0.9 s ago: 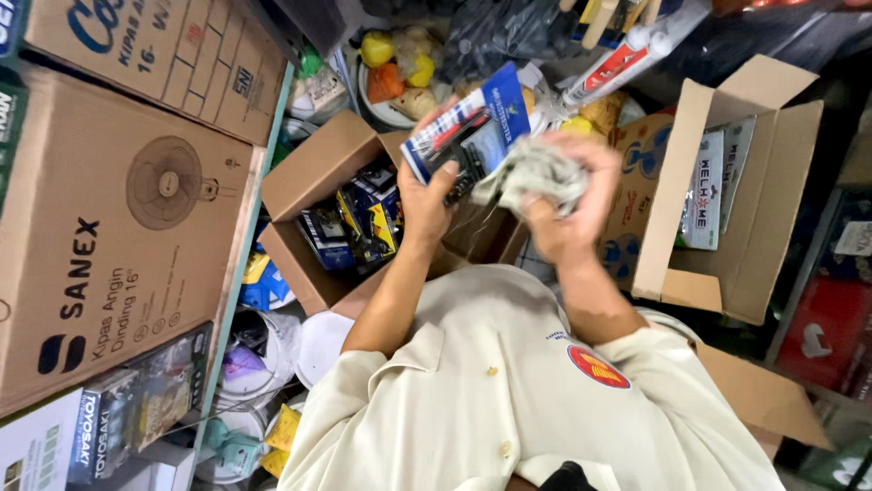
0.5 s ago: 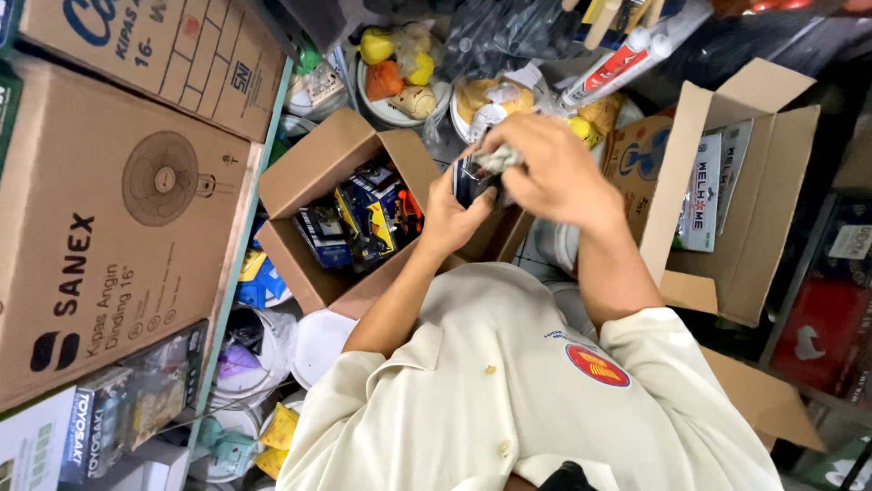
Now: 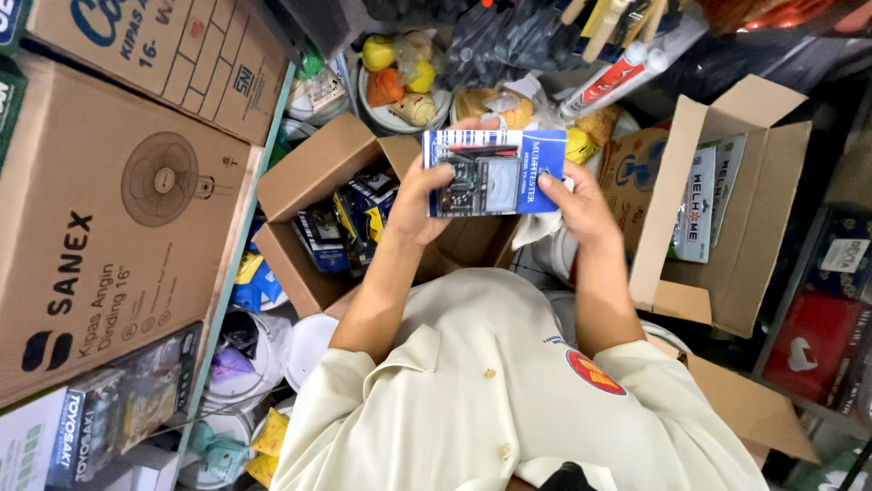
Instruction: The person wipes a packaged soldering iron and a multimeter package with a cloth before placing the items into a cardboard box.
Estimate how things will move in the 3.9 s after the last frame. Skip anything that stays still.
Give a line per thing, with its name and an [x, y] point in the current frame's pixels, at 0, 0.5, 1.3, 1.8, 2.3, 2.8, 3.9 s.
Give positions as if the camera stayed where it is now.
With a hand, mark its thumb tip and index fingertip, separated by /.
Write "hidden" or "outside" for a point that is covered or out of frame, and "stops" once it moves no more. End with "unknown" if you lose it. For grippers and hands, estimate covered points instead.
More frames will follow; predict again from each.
blue multimeter package: [493, 173] [464, 158] [483, 184] [457, 174] [465, 172] [467, 174] [474, 181]
crumpled white cloth: [537, 228] [552, 197] [561, 126] [544, 150] [545, 150] [506, 198] [548, 124]
left hand: [437, 165]/[474, 115] [478, 194]/[474, 146] [458, 159]/[497, 154] [421, 136]/[475, 128] [443, 149]/[479, 139] [442, 135]/[474, 124] [441, 155]/[458, 132]
right hand: [548, 173]/[540, 153] [580, 167]/[575, 153] [547, 159]/[577, 115] [550, 162]/[552, 132] [540, 165]/[556, 134] [480, 233]/[505, 151] [539, 154]/[593, 104]

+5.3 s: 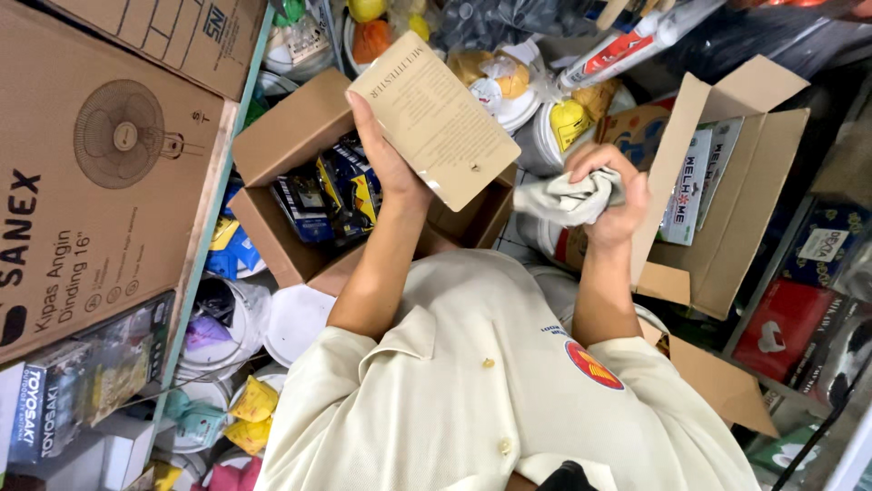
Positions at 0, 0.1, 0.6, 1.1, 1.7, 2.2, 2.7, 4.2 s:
blue multimeter package: [433, 121] [448, 127] [527, 139] [517, 117] [585, 120] [753, 72] outside hidden
crumpled white cloth: [570, 198] [557, 184] [540, 192] [555, 198] [546, 215] [641, 189] outside hidden
left hand: [350, 99]/[397, 63] [366, 97]/[418, 70] [451, 135]/[444, 109] [443, 137]/[470, 126] [524, 142]/[527, 130] [678, 145]/[694, 46] outside unknown
right hand: [606, 171]/[572, 176] [549, 162]/[556, 161] [556, 142]/[550, 129] [561, 161]/[573, 116] [572, 187]/[590, 158] [687, 165]/[769, 127] outside unknown

